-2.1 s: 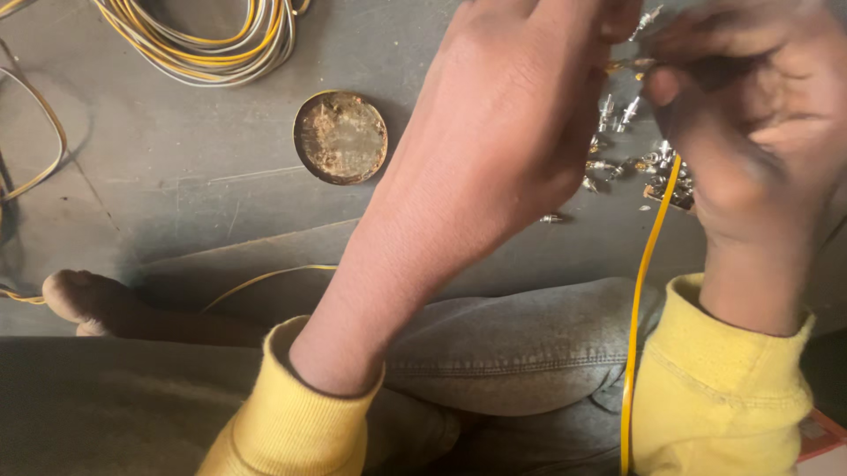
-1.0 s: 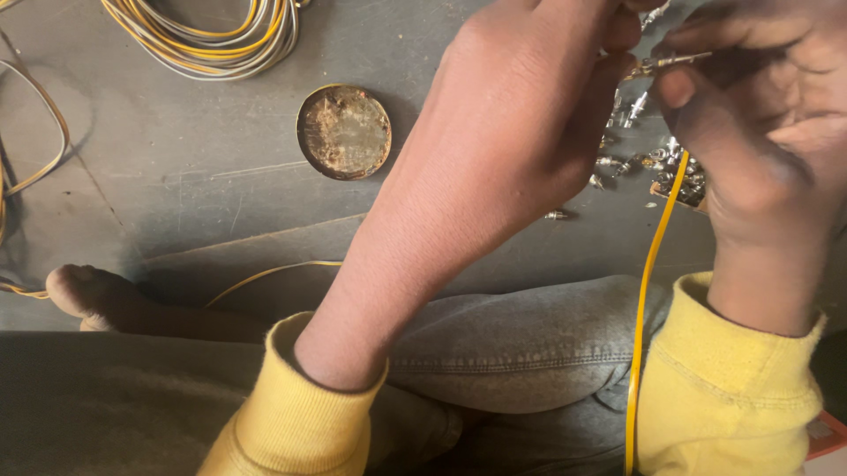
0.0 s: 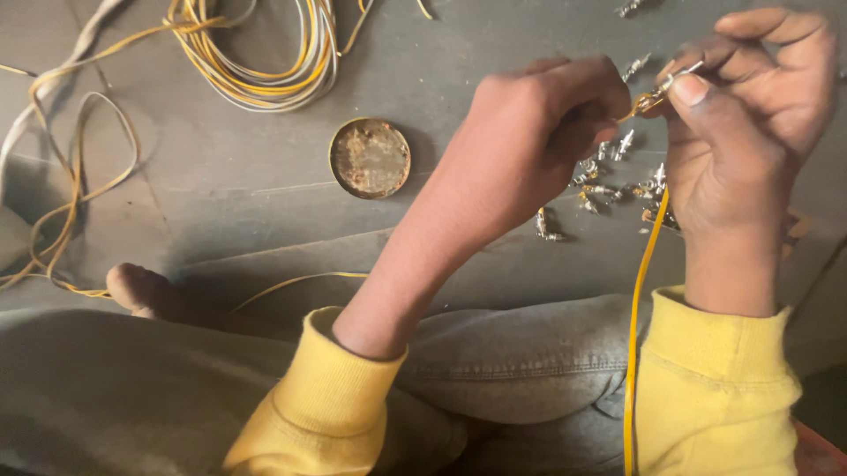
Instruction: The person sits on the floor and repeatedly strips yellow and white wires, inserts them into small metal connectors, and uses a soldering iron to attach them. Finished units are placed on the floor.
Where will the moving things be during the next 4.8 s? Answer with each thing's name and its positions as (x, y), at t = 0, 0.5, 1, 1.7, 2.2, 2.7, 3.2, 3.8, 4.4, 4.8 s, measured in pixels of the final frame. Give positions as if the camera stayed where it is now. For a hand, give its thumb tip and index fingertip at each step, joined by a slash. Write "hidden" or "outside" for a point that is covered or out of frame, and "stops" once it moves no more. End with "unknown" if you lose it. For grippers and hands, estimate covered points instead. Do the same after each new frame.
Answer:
yellow wire with attached metal connector: (633, 111) (494, 51) (433, 4) (406, 47) outside hidden hidden hidden hidden hidden
small metal connector: hidden hidden hidden hidden hidden hidden hidden hidden (610, 31) (657, 38)
left hand: (603, 123)/(607, 104) outside outside outside outside outside outside outside (506, 33)/outside (576, 54)/outside
right hand: (692, 87)/(737, 57) (512, 131)/(498, 167) (468, 163)/(457, 194) (467, 221)/(448, 227) outside outside (811, 21)/(799, 17) (643, 73)/(650, 39) (612, 42)/(616, 26) (634, 23)/(640, 14)

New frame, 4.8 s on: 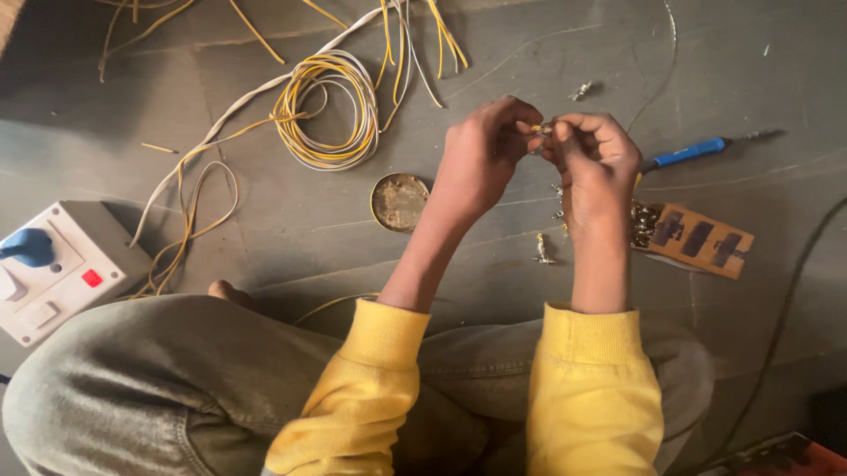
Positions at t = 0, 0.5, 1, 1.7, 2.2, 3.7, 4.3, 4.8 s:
small metal connector: (543, 130) (539, 146) (523, 136) (484, 148) (467, 170) (480, 156) stops
short yellow wire: hidden hidden hidden hidden (392, 49) (439, 108) (412, 108) (421, 126)
left hand: (530, 141)/(530, 116) (523, 147)/(530, 133) (505, 134)/(513, 120) (448, 93)/(432, 76) (386, 66)/(385, 74) (482, 58)/(475, 28) (464, 41)/(462, 5) (467, 45)/(450, 32)
right hand: (559, 126)/(562, 121) (547, 139)/(552, 135) (524, 146)/(533, 131) (487, 159)/(492, 149) (477, 158)/(485, 152) (403, 205)/(401, 212) (416, 187)/(415, 201) (414, 187)/(435, 137)

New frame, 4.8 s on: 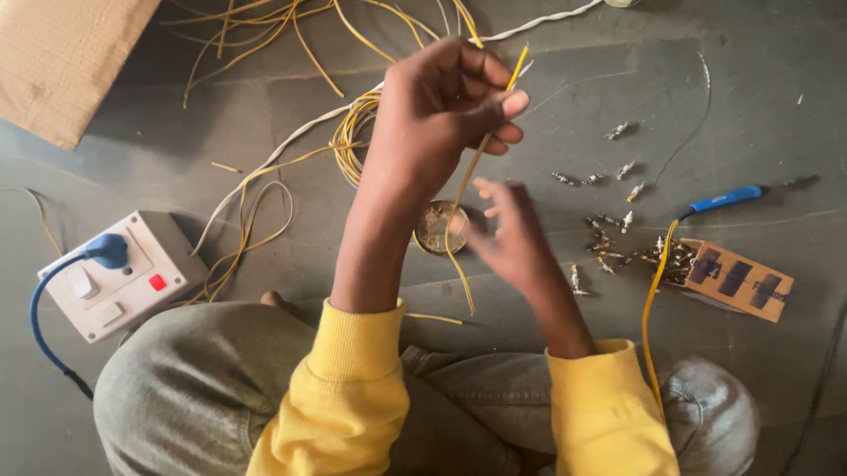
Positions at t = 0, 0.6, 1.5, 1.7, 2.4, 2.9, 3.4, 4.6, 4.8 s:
short yellow wire: (470, 172) (504, 197) (503, 201) (503, 201) (496, 192) (518, 192) (515, 194) (472, 165) (439, 186)
left hand: (520, 101)/(503, 87) (556, 148)/(552, 132) (554, 157)/(551, 146) (557, 156)/(552, 146) (558, 155)/(556, 144) (591, 164)/(574, 160) (590, 165)/(577, 162) (504, 154)/(510, 141) (492, 156)/(500, 142)
right hand: (455, 224)/(477, 176) (583, 175)/(582, 130) (588, 179)/(595, 146) (584, 179)/(582, 147) (623, 179)/(629, 138) (655, 187)/(631, 139) (649, 192)/(626, 149) (738, 182)/(735, 163) outside

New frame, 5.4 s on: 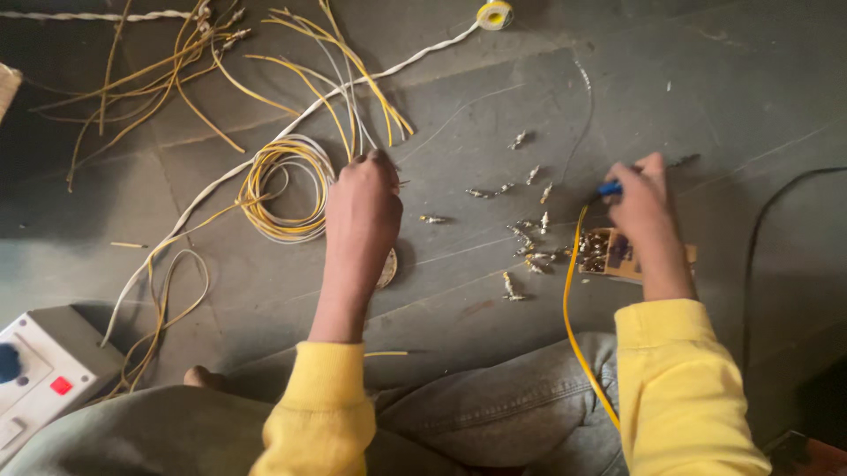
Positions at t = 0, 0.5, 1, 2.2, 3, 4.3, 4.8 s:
blue soldering iron: (627, 184) (692, 174) (681, 182) (576, 196) (455, 203) (412, 231) (408, 233)
short yellow wire: (364, 205) (351, 233) (339, 252) (338, 247) (342, 246) stops
left hand: (381, 188)/(386, 181) (385, 196)/(390, 191) (386, 198)/(390, 195) (400, 198)/(406, 197) (402, 189)/(403, 193) (397, 199)/(402, 191) (398, 196)/(402, 191)
right hand: (622, 202)/(615, 176) (761, 169)/(773, 167) (733, 179)/(753, 172) (641, 170)/(644, 179) (492, 173)/(514, 186) (446, 208)/(476, 208) (428, 224)/(459, 211)

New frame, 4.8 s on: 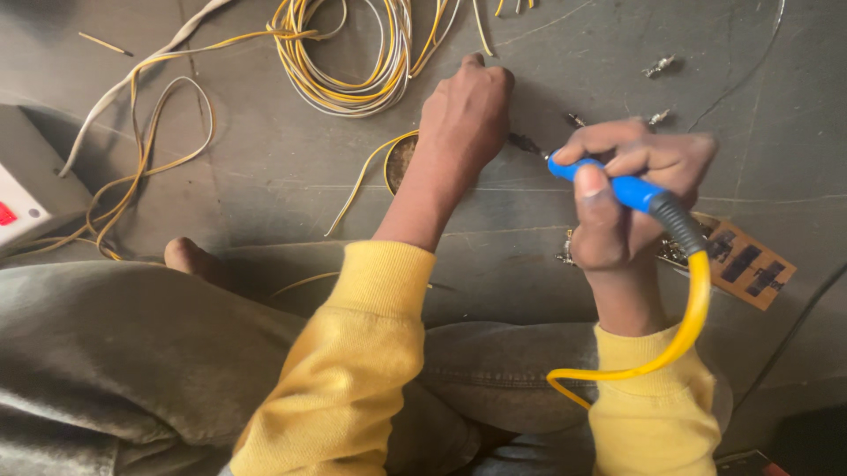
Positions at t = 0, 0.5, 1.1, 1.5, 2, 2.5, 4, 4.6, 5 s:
blue soldering iron: (602, 181) (611, 177) (604, 175) (595, 180) (616, 176) (618, 177) (825, 172) (825, 173) (840, 132)
right hand: (591, 167)/(630, 159) (615, 163)/(655, 157) (602, 162)/(641, 156) (587, 168)/(628, 160) (609, 173)/(646, 160) (623, 170)/(654, 157) outside/(837, 165) outside/(837, 172) outside/(829, 157)

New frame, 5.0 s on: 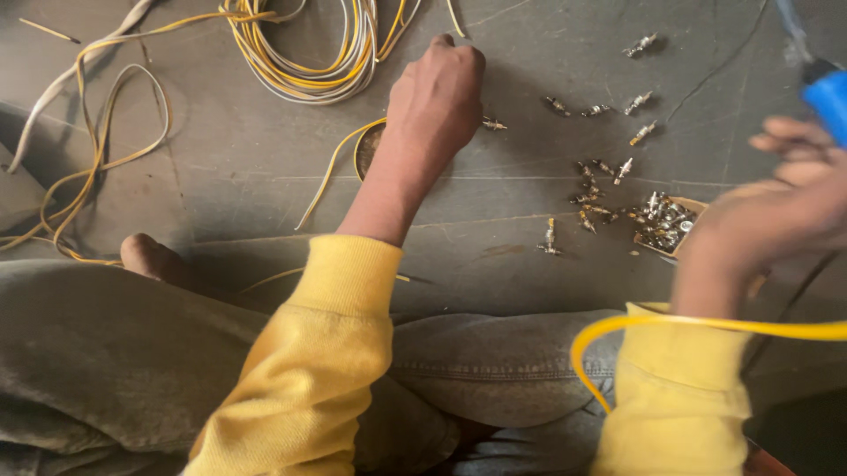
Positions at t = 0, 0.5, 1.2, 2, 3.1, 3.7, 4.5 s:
blue soldering iron: (830, 103) (573, 87) (566, 84) (566, 87) (686, 172) (611, 171) (613, 170)
small metal connector: (494, 124) (494, 124) (500, 111) (501, 111) (506, 113) (502, 108) (502, 107)
short yellow wire: (364, 127) (366, 125) (369, 119) (377, 102) stops
left hand: (460, 96)/(464, 80) (462, 93)/(463, 78) (476, 98)/(484, 94) (483, 94)/(470, 90) (474, 101)/(472, 90) stops
right hand: outside/(819, 130) (517, 129)/(523, 108) (511, 123)/(517, 102) (511, 121)/(518, 101) (689, 150)/(677, 127) (604, 160)/(612, 155) (596, 159)/(606, 151)

